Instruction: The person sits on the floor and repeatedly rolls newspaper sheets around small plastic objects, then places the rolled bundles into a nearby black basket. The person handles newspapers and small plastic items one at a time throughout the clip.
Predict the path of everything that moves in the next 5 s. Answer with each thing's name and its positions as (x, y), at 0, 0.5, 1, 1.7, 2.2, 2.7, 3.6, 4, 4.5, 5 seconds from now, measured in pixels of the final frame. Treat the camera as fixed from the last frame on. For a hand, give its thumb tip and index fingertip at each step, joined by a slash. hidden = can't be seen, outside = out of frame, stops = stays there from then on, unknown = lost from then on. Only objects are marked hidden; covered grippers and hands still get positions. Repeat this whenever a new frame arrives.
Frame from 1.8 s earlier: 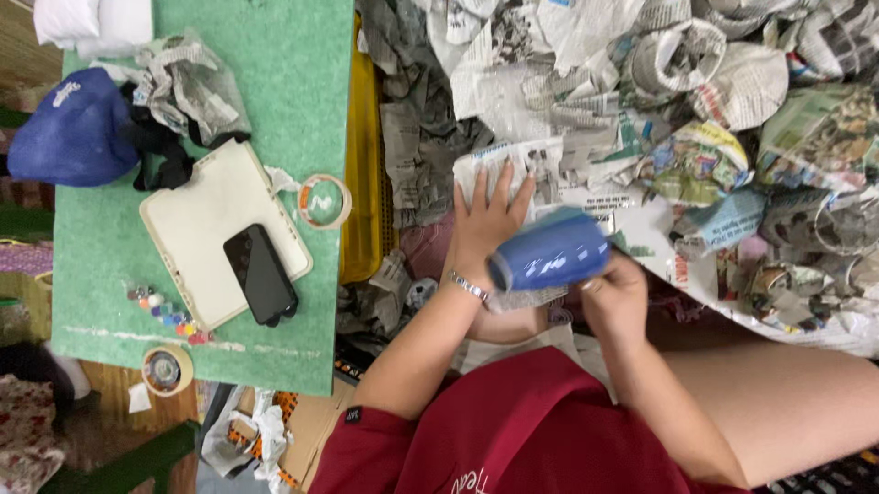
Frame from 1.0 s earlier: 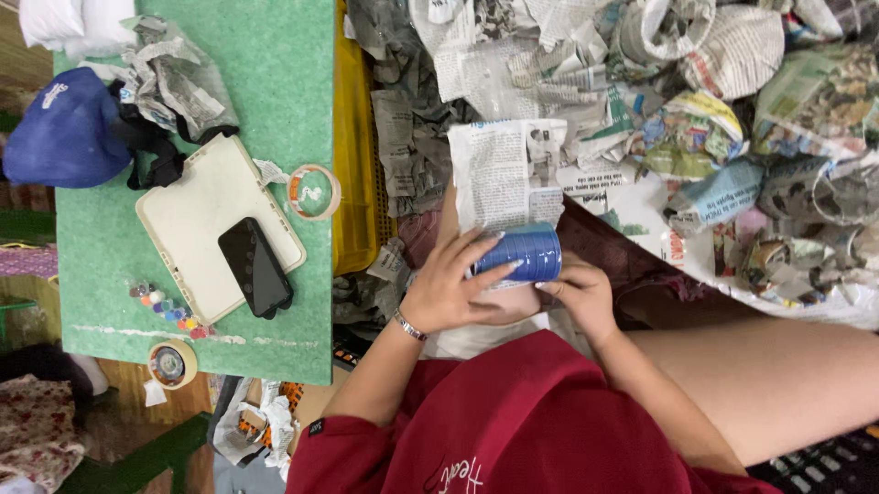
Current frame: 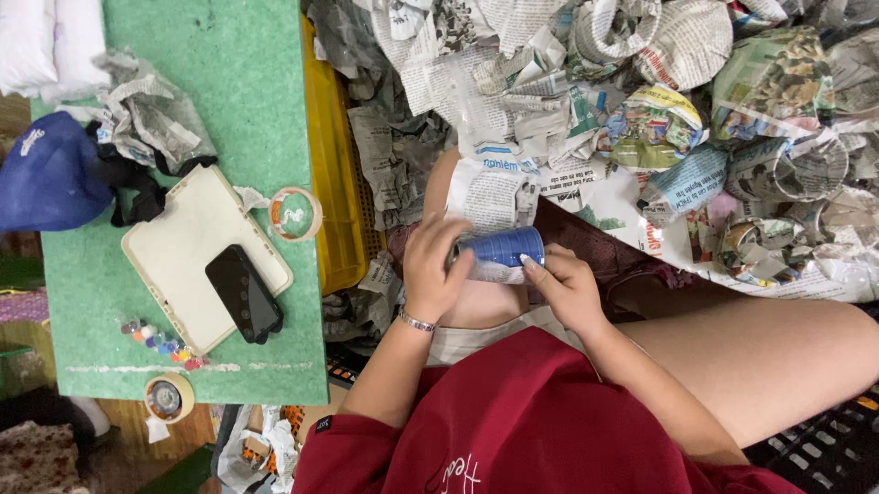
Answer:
blue ceramic cup: (500, 250) (516, 255) (518, 252) (494, 250) (498, 244) (499, 246) (474, 242) (484, 238) (483, 227) (489, 215)
small newspaper sheet with blue headline: (494, 203) (520, 231) (529, 224) (486, 233) (499, 218) (500, 217) (496, 223) (503, 223) (489, 217) (508, 198)
left hand: (475, 256)/(468, 232) (507, 283)/(523, 248) (502, 282)/(520, 239) (492, 281)/(473, 233) (497, 277)/(488, 221) (500, 278)/(492, 227) (484, 262)/(451, 201) (471, 268)/(463, 225) (464, 256)/(452, 216) (471, 238)/(471, 188)
right hand: (528, 266)/(531, 278) (556, 254)/(539, 263) (568, 220)/(545, 219) (511, 205)/(495, 204) (544, 143)/(517, 171) (472, 190)/(495, 176) (476, 269)/(450, 241) (478, 271)/(458, 244) (493, 263)/(468, 243) (493, 256)/(479, 243)

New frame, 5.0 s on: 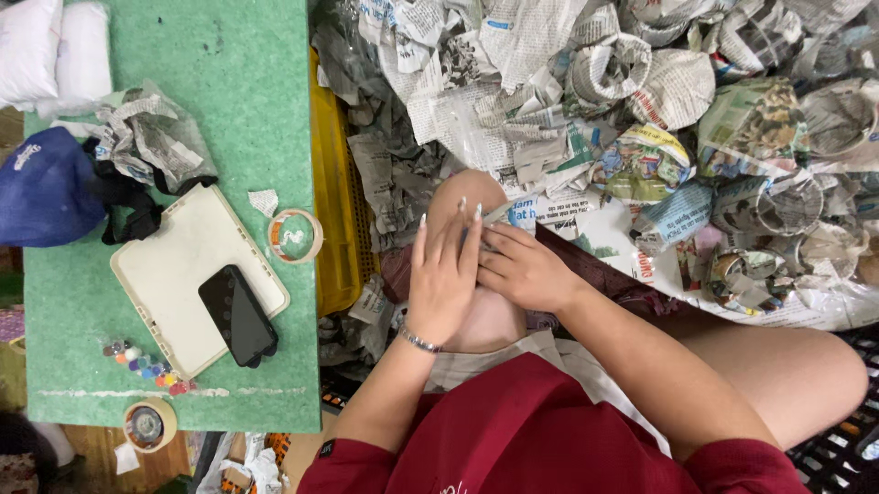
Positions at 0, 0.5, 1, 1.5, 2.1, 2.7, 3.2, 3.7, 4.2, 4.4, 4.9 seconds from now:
blue ceramic cup: (488, 240) (489, 239) (538, 301) (544, 301) (562, 325) (571, 292) (570, 301) (577, 314) (579, 298) (576, 301) (577, 293)
small newspaper sheet with blue headline: (505, 224) (499, 230) (534, 321) (545, 312) (559, 327) (571, 292) (570, 301) (577, 314) (567, 296) (567, 302) (577, 293)
left hand: (470, 261)/(470, 215) (482, 266)/(466, 211) (528, 341)/(547, 299) (533, 324)/(552, 301) (559, 357)/(566, 300) (552, 316)/(562, 263) (576, 335)/(587, 323) (570, 339)/(581, 335) (532, 272)/(542, 267) (542, 278)/(547, 274) (553, 267)/(556, 258)
right hand: (491, 280)/(477, 267) (509, 288)/(507, 268) (586, 320)/(571, 297) (589, 311)/(599, 265) (574, 323)/(563, 294) (586, 263)/(581, 256) (586, 261)/(568, 263) (602, 255)/(560, 281) (569, 346)/(600, 254) (571, 339)/(588, 273) (590, 311)/(593, 276)

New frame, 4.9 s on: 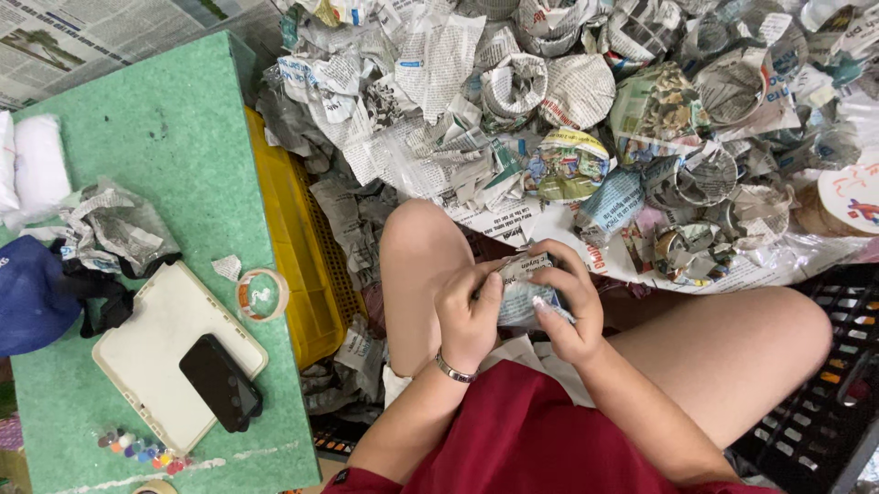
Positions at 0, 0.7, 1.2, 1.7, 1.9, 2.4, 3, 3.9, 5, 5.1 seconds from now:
blue ceramic cup: (525, 292) (542, 279) (551, 281) (544, 317) (539, 303) (535, 266) (525, 270) (524, 261) (494, 55) (488, 10)
small newspaper sheet with blue headline: (525, 292) (542, 279) (551, 281) (538, 319) (535, 306) (535, 266) (525, 270) (524, 261) (485, 59) (478, 15)
left hand: (498, 272)/(502, 263) (552, 316)/(521, 251) (531, 308)/(538, 255) (520, 348)/(542, 312) (529, 325)/(529, 284) (532, 284)/(513, 244) (521, 303)/(508, 248) (532, 297)/(515, 235) (482, 198)/(450, 148) (471, 198)/(439, 151)
right hand: (538, 308)/(534, 273) (567, 259)/(548, 247) (568, 247)/(553, 240) (550, 344)/(537, 287) (554, 304)/(549, 263) (558, 245)/(545, 229) (558, 293)/(544, 221) (548, 246)/(536, 223) (506, 31)/(511, 6) (491, 1)/outside

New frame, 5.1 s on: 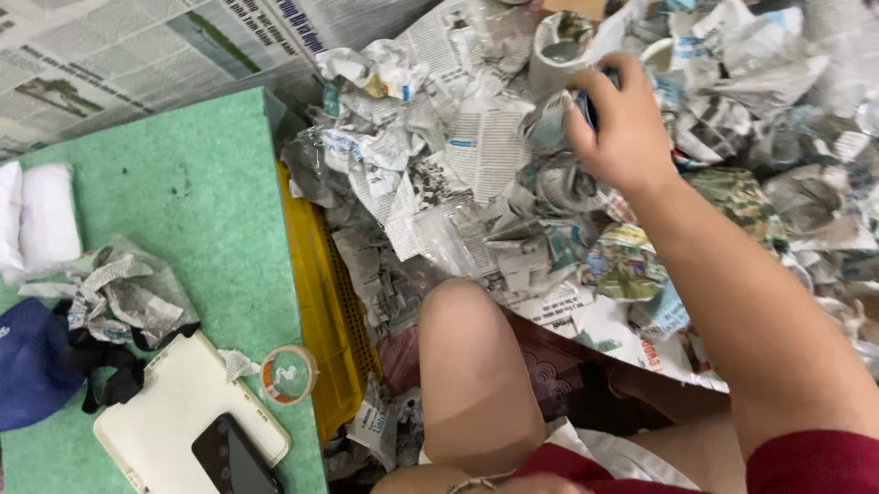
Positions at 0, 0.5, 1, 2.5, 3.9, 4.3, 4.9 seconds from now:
blue ceramic cup: (563, 121) (546, 95) (555, 98) (566, 128) stops
small newspaper sheet with blue headline: (552, 123) (531, 104) (539, 109) (577, 122) stops
torn newspaper scrap: hidden (509, 244) (509, 244) (537, 316) hidden hidden hidden
left hand: (546, 321)/(518, 273) (517, 332)/(497, 289) (506, 342)/(497, 305) (522, 350)/(507, 300) (619, 409)/(628, 398) (635, 426)/(643, 413) (664, 430)/(670, 421)
right hand: (567, 113)/(575, 92) (527, 121)/(528, 91) (529, 127)/(534, 94) (574, 287)/(568, 277) outside outside outside

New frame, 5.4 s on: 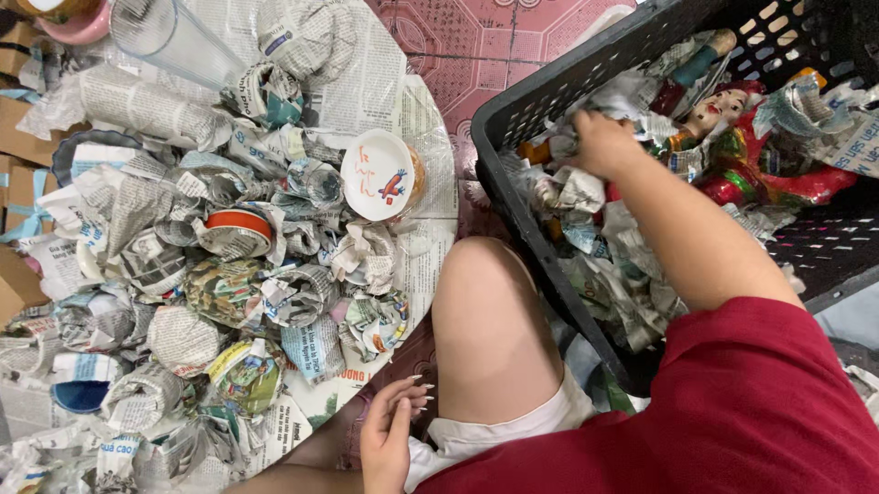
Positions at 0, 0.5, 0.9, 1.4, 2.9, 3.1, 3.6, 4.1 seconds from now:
crumpled newspaper piece: (577, 185) (584, 246) (622, 277) (599, 272) hidden hidden hidden hidden
long crumpled newspaper strip: hidden hidden hidden hidden (611, 264) (611, 264) (677, 192) (706, 167)
left hand: (406, 402)/(410, 381) (409, 401)/(414, 380) (416, 403)/(422, 381) (423, 403)/(428, 382) (417, 398)/(427, 381) (424, 398)/(433, 381) (423, 397)/(431, 379) (417, 400)/(425, 383)
right hand: (570, 162)/(584, 121) (609, 265)/(583, 211) (632, 252)/(626, 238) (596, 261)/(594, 250) (631, 229)/(593, 214) (667, 216)/(612, 210) (704, 163)/(700, 152) (811, 110)/(837, 103)

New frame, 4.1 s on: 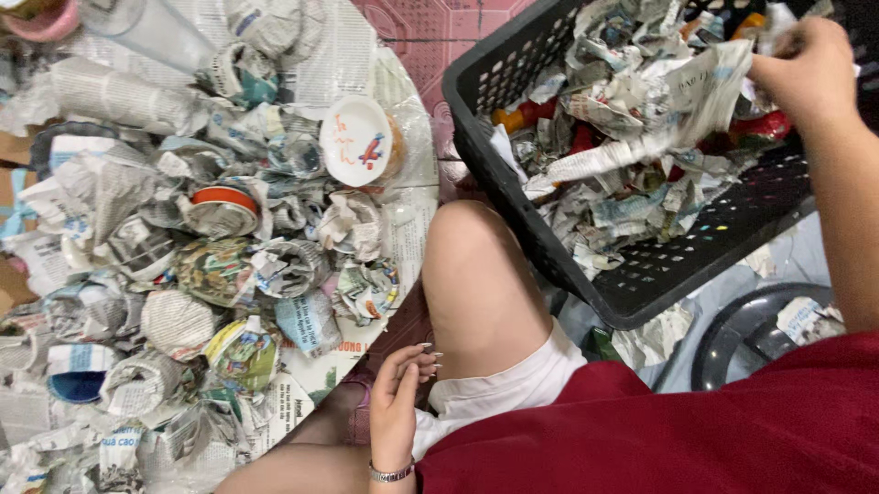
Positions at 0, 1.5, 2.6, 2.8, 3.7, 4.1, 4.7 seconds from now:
blue ceramic cup: (78, 375) (78, 375) (78, 375) (78, 375) (78, 375) (78, 375) (99, 355)
newspaper sheet with red masthead: hidden (363, 408) (327, 392) (337, 397) outside outside outside
left hand: (414, 366)/(422, 350) (316, 457)/(329, 450) (329, 452)/(333, 448) (309, 469)/(314, 463) outside (294, 488)/outside (290, 484)/(245, 490)
right hand: (763, 69)/(785, 61) (376, 349)/(374, 344) (362, 438)/(351, 389) (366, 372)/(362, 359) (341, 475)/(378, 467) (343, 480)/(363, 458) (126, 391)/(129, 361)

